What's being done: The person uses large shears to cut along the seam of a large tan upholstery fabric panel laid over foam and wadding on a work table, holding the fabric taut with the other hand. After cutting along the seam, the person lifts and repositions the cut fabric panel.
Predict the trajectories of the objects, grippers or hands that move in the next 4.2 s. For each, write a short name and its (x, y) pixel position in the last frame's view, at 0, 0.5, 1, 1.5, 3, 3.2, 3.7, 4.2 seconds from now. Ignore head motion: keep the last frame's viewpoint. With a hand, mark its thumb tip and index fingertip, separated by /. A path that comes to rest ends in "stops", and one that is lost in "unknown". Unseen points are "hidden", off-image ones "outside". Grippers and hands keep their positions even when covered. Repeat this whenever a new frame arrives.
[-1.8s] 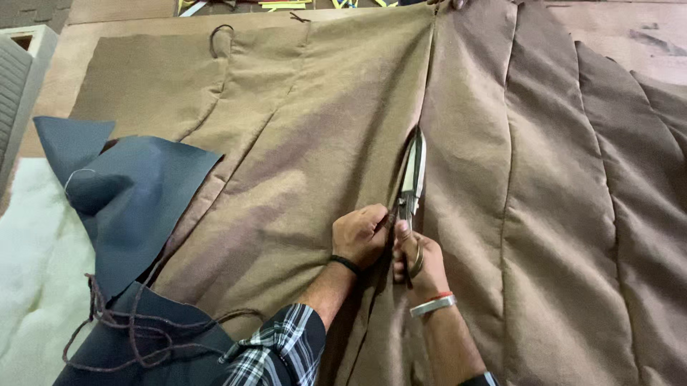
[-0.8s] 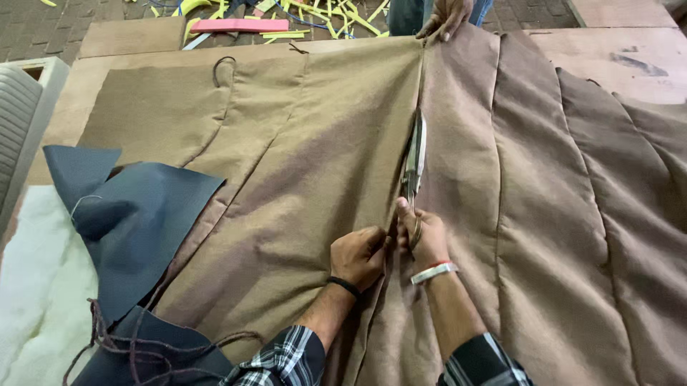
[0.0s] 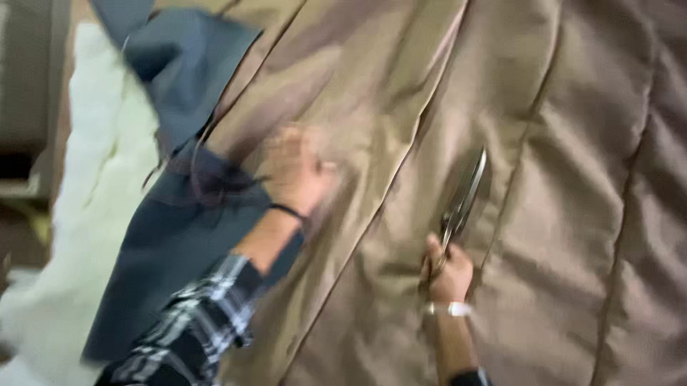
large metal shears: (455, 220) (443, 232) (379, 354) outside outside outside outside outside
tan stitched upholstery panel: (440, 139) (440, 139) (440, 139) (403, 265) (407, 286) stops
blue-grey fabric piece: (182, 252) (231, 227) (220, 245) (209, 253) stops
left hand: (327, 166)/(310, 133) (168, 215)/(152, 216) (208, 254)/(201, 244) (278, 352)/(288, 351) (281, 385)/(285, 381) (282, 385)/(285, 381) (280, 383)/(284, 381) (274, 376)/(278, 375)
right hand: (432, 239)/(432, 257) (418, 247)/(424, 265) (354, 371)/(359, 385) outside outside outside outside outside

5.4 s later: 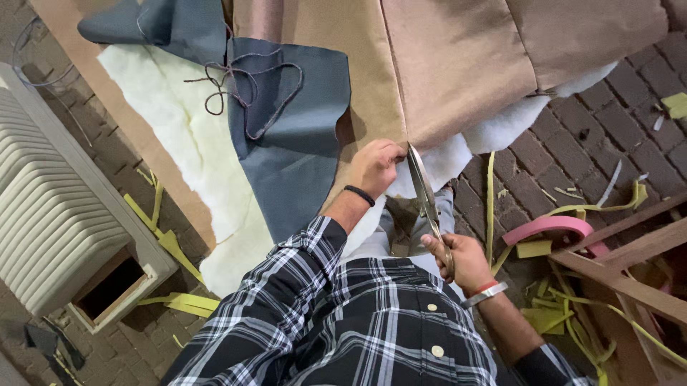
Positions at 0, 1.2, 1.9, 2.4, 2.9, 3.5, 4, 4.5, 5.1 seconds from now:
large metal shears: (430, 211) (435, 214) (429, 209) (423, 203) (426, 196) (424, 199) (421, 198) (422, 195) (443, 108)
tan stitched upholstery panel: (438, 51) (439, 48) (439, 51) (439, 43) (440, 36) (437, 36) (437, 36) (439, 35) (433, 7)
left hand: (393, 158)/(401, 156) (386, 153)/(396, 151) (389, 157)/(400, 155) (390, 156)/(400, 154) (390, 158)/(400, 156) (384, 157)/(395, 154) (385, 159)/(397, 155) (386, 158)/(397, 155) (388, 114)/(385, 113)
right hand: (426, 238)/(437, 258) (433, 242)/(441, 262) (425, 236)/(434, 255) (420, 228)/(426, 248) (422, 218)/(427, 238) (419, 224)/(423, 244) (417, 221)/(424, 242) (417, 219)/(425, 238) (410, 146)/(436, 145)

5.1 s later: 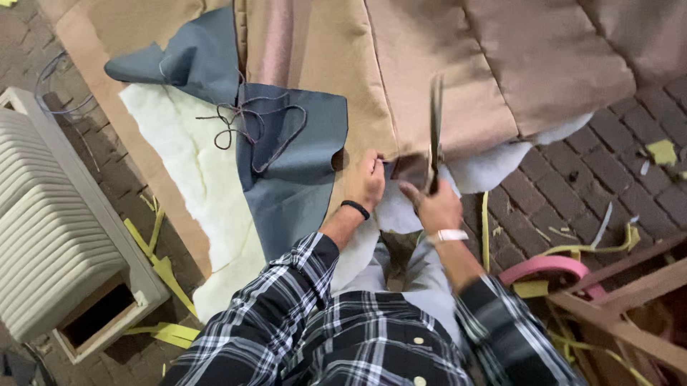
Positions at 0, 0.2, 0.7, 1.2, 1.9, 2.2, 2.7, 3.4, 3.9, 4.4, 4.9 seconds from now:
large metal shears: (434, 155) (437, 130) (442, 139) (455, 97) (464, 120) (447, 178) (418, 202) (416, 207) stops
tan stitched upholstery panel: (424, 70) (424, 57) (422, 55) (418, 38) (434, 25) (425, 29) (408, 52) (413, 57) stops
left hand: (383, 159)/(381, 158) (395, 160)/(384, 158) (386, 152)/(386, 155) (394, 142)/(395, 146) (386, 145)/(386, 144) (378, 134)/(373, 130) (373, 144)/(370, 140) stops
right hand: (403, 189)/(427, 188) (397, 158)/(411, 158) (406, 170)/(418, 165) (415, 135)/(422, 127) (456, 156)/(462, 159) (469, 203)/(473, 216) (436, 223)/(442, 245) (432, 223)/(437, 248) (428, 225)/(435, 250) stops

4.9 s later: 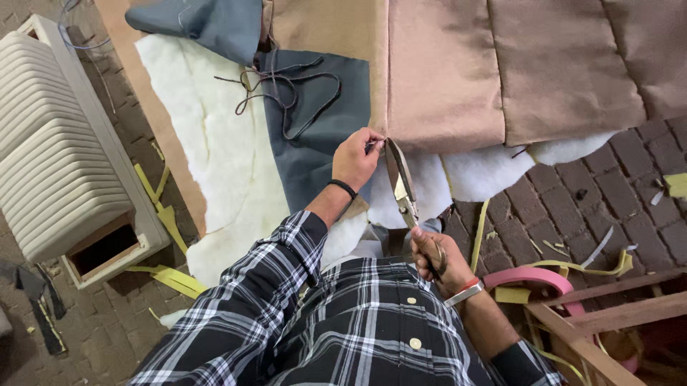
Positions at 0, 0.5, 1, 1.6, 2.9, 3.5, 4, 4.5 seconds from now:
large metal shears: (407, 208) (403, 202) (400, 200) (400, 207) (398, 201) (398, 192) (401, 191) (401, 198)
left hand: (381, 142)/(378, 139) (384, 145)/(382, 142) (384, 143)/(382, 140) (385, 142)/(381, 139) (382, 146)/(380, 142) (383, 148)/(382, 144) (380, 147)/(378, 144) (367, 133)/(364, 132)
right hand: (416, 228)/(419, 254) (408, 224)/(409, 247) (399, 221)/(403, 244) (401, 228)/(403, 252) (397, 221)/(399, 243) (399, 213)/(399, 237) (401, 211)/(400, 235) (407, 217)/(405, 241)

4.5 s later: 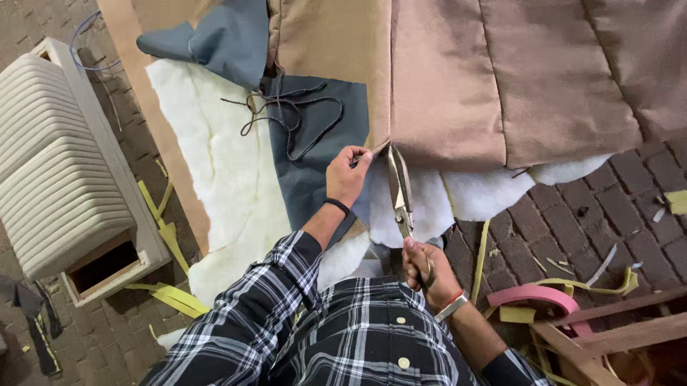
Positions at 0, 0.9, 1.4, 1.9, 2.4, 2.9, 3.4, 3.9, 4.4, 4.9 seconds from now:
large metal shears: (404, 219) (397, 202) (393, 189) (396, 200) (393, 200) (393, 204) (396, 199) (391, 189) (394, 192) (396, 185)
tan stitched upholstery panel: (438, 75) (436, 73) (436, 64) (438, 67) (436, 67) (437, 67) (436, 67) (436, 61) stops
right hand: (410, 237)/(408, 261) (399, 221)/(398, 244) (395, 209)/(392, 231) (399, 219)/(397, 243) (397, 219)/(393, 241) (394, 221)/(394, 245) (397, 217)/(397, 238) (393, 205)/(389, 227) (394, 212)/(393, 233) (393, 207)/(394, 227)

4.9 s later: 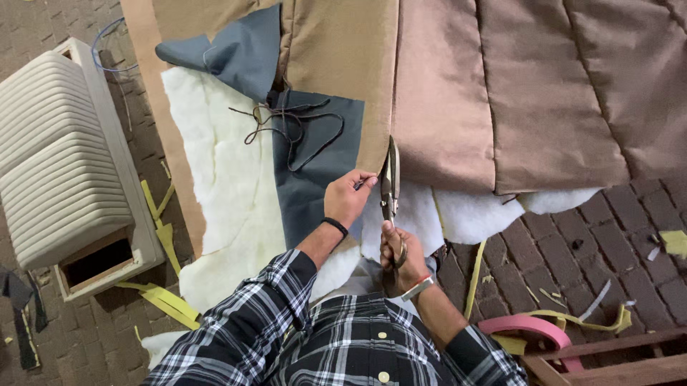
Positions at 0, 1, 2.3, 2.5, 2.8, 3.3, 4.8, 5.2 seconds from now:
large metal shears: (390, 204) (388, 203) (386, 203) (389, 201) (388, 202) (399, 201) (421, 226) (397, 209)
left hand: (373, 178)/(370, 176) (372, 176)/(370, 172) (369, 181)/(367, 178) (371, 182)/(368, 178) (368, 180)/(366, 176) (357, 173)/(354, 172) (372, 142)/(372, 144) (373, 140)/(370, 142)
right hand: (386, 224)/(385, 245) (386, 220)/(386, 243) (381, 220)/(384, 241) (385, 219)/(386, 240) (385, 218)/(386, 239) (393, 220)/(393, 236) (402, 174)/(399, 189) (375, 156)/(376, 171)

